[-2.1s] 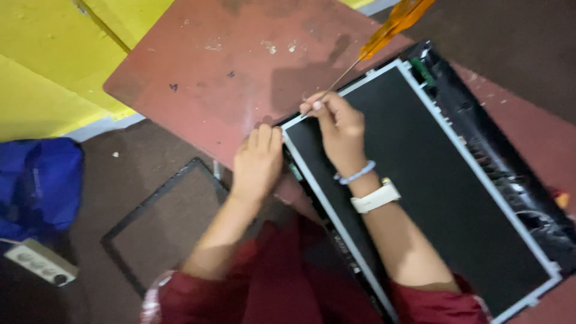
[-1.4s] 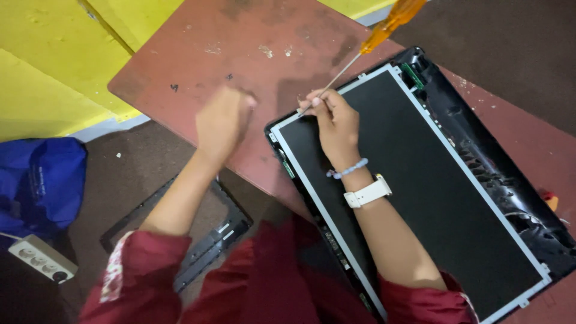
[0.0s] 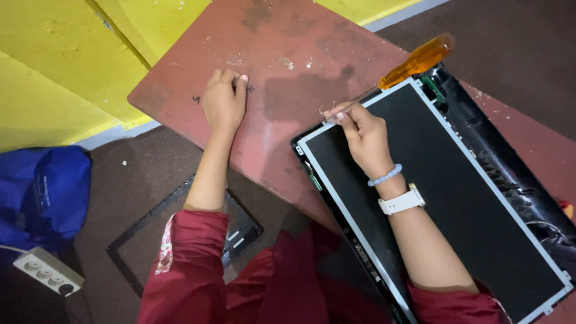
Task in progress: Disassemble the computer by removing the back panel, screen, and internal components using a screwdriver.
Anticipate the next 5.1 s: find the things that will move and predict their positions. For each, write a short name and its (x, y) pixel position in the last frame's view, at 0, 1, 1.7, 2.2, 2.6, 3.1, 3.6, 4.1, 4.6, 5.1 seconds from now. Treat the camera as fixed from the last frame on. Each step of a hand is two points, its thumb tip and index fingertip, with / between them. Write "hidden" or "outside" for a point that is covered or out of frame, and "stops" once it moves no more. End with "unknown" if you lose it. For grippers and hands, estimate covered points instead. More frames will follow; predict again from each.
orange-handled long screwdriver: (387, 83) (348, 75) (349, 77) (343, 71) (336, 73) (368, 55) (355, 65) (342, 60) (406, 50) (441, 54)
left hand: (245, 80)/(240, 85) (287, 58)/(303, 26) (345, 106)/(344, 103) (346, 100)/(346, 95) (350, 100)/(353, 93) (345, 98)/(346, 90) (351, 105)/(343, 100) (317, 101)/(316, 100) (330, 112)/(324, 114) (255, 89)/(251, 87)
right hand: (340, 111)/(330, 113) (332, 109)/(326, 114) (336, 109)/(329, 112) (337, 111)/(330, 109) (336, 113)/(329, 114) (340, 108)/(335, 115) (338, 110)/(332, 119) (335, 111)/(329, 108) (361, 99)/(354, 98) (376, 96)/(371, 95)

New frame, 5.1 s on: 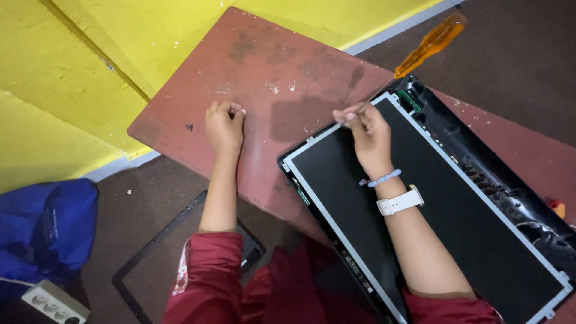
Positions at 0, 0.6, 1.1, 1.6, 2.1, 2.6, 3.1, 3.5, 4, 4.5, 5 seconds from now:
orange-handled long screwdriver: (402, 71) (373, 132) (409, 84) (363, 98) (355, 99) (350, 94) (339, 99) (314, 108) (324, 106) (329, 103) (329, 94)
silver-framed LCD screen panel: (423, 229) (410, 253) stops
black computer chassis with internal components: (491, 177) (452, 182) stops
left hand: (244, 114)/(239, 112) (224, 105)/(219, 101) (232, 104)/(229, 104) (234, 106)/(232, 108) (348, 98)/(362, 54) (337, 126)/(339, 123) (339, 126)/(339, 120) (334, 126)/(315, 132) (338, 130)/(336, 113) (335, 134)/(321, 138) (334, 132)/(321, 133)
right hand: (349, 112)/(345, 112) (315, 175)/(311, 174) (341, 126)/(351, 116) (322, 141)/(326, 134) (322, 145)/(319, 145) (324, 140)/(317, 139) (324, 139)/(316, 142) (316, 145)/(314, 139) (321, 146)/(318, 142) (320, 143)/(317, 137) (319, 146)/(316, 137)

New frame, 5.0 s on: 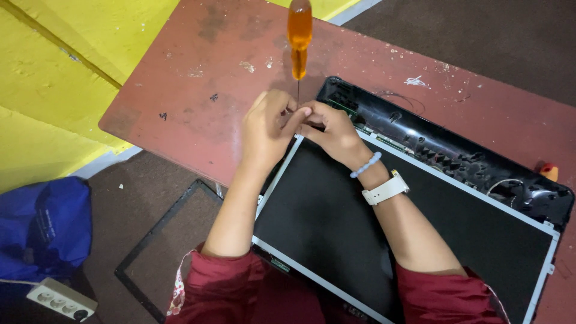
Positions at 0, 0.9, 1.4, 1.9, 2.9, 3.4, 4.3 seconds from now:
orange-handled long screwdriver: (299, 67) (346, 59) (364, 57) (406, 44) (386, 48) (387, 48) (359, 48)
left hand: (307, 109)/(293, 111) (292, 143)/(288, 127) (296, 132)/(291, 127) (211, 105)/(209, 101) (216, 101)/(208, 98) (217, 103)/(209, 100) (360, 56)/(376, 32)
right hand: (295, 125)/(291, 115) (295, 115)/(290, 120) (300, 112)/(293, 114) (341, 92)/(338, 92) (327, 95)/(325, 94) (327, 95)/(323, 93) (328, 104)/(336, 113)

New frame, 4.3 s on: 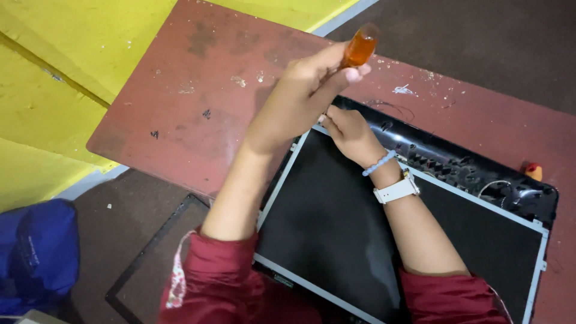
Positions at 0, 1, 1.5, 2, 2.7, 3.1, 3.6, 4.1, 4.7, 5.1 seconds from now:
orange-handled long screwdriver: (353, 63) (359, 59) (333, 60) (343, 62) (362, 51) (404, 39) (428, 45) (426, 49) (413, 54) (409, 66)
left hand: (357, 73)/(371, 50) (343, 102)/(334, 93) (343, 95)/(325, 97) (344, 95)/(325, 97) (340, 95)/(326, 91) (310, 101)/(310, 102) (324, 118)/(319, 116) (205, 110)/(200, 112) (204, 115)/(193, 105) (208, 117)/(191, 107)
right hand: (323, 116)/(331, 125) (328, 102)/(317, 113) (328, 111)/(321, 114) (327, 111)/(319, 115) (326, 106)/(318, 108) (337, 95)/(328, 98) (354, 87)/(347, 88) (357, 88)/(350, 88) (359, 89)/(351, 89) (363, 89)/(357, 88)

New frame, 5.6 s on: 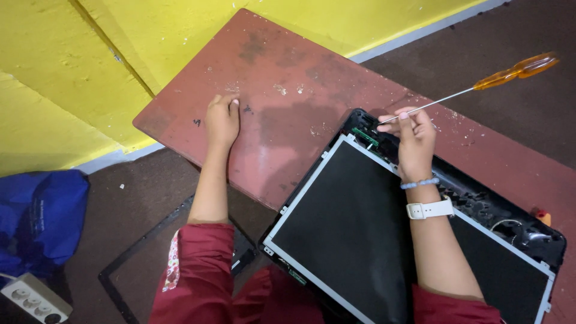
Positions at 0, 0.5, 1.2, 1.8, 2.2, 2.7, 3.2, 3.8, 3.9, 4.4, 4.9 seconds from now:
orange-handled long screwdriver: (477, 86) (471, 90) (489, 85) outside outside stops
silver-framed LCD screen panel: (407, 249) (407, 249) (407, 249) (407, 249) (415, 254) (418, 229) (414, 218) (426, 190) (436, 194) (420, 191) (415, 193)
black computer chassis with internal components: (459, 193) (459, 193) (459, 193) (459, 193) (478, 187) (534, 269) (513, 301) (402, 272) (406, 273) (389, 271) (384, 275)
left hand: (235, 104)/(238, 100) (240, 109)/(241, 109) (252, 110)/(242, 94) (248, 174)/(246, 165) (336, 258)/(336, 227) (381, 245)/(381, 214) (357, 315)/(356, 269) (342, 241)/(314, 201) (344, 240)/(323, 203) (317, 239)/(321, 210) (350, 229)/(377, 203)
right hand: (404, 112)/(397, 112) (405, 114)/(399, 114) (411, 112)/(407, 112) outside outside outside outside/(502, 314) (302, 282)/(333, 245) (332, 288)/(350, 252) outside/(467, 315) outside/(466, 315)

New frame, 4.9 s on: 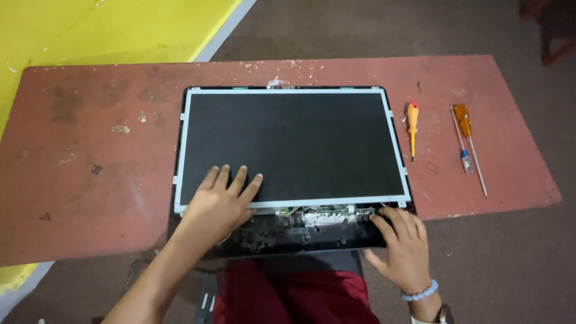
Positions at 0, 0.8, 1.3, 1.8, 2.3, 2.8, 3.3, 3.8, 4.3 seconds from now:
silver-framed LCD screen panel: (291, 146) (305, 90) (330, 57) (320, 88) (313, 92) (307, 100) (301, 96) (324, 96) (331, 102)
black computer chassis with internal components: (297, 229) (298, 182) stops
gray display cable: hidden (252, 144) (252, 144) (252, 144) (266, 162) (266, 164) (257, 174) hidden hidden
thin yellow-white backlight wire: hidden (395, 130) (395, 130) (395, 130) (395, 130) (395, 130) (395, 130) (395, 130) (440, 125)
left hand: (253, 211)/(259, 176) (235, 72)/(236, 83) (240, 13)/(221, 7) (240, 36)/(231, 16) (276, 143)/(238, 140) (274, 134)/(248, 148) (270, 143)/(246, 147) (384, 53)/(333, 15) (384, 72)/(308, 77)
right hand: (364, 244)/(372, 215) (426, 116)/(473, 63) (473, 68)/(499, 77) (456, 86)/(471, 66) (463, 90)/(488, 77) (464, 91)/(484, 77) (462, 95)/(487, 91) (489, 96)/(494, 81) (517, 81)/(522, 85)

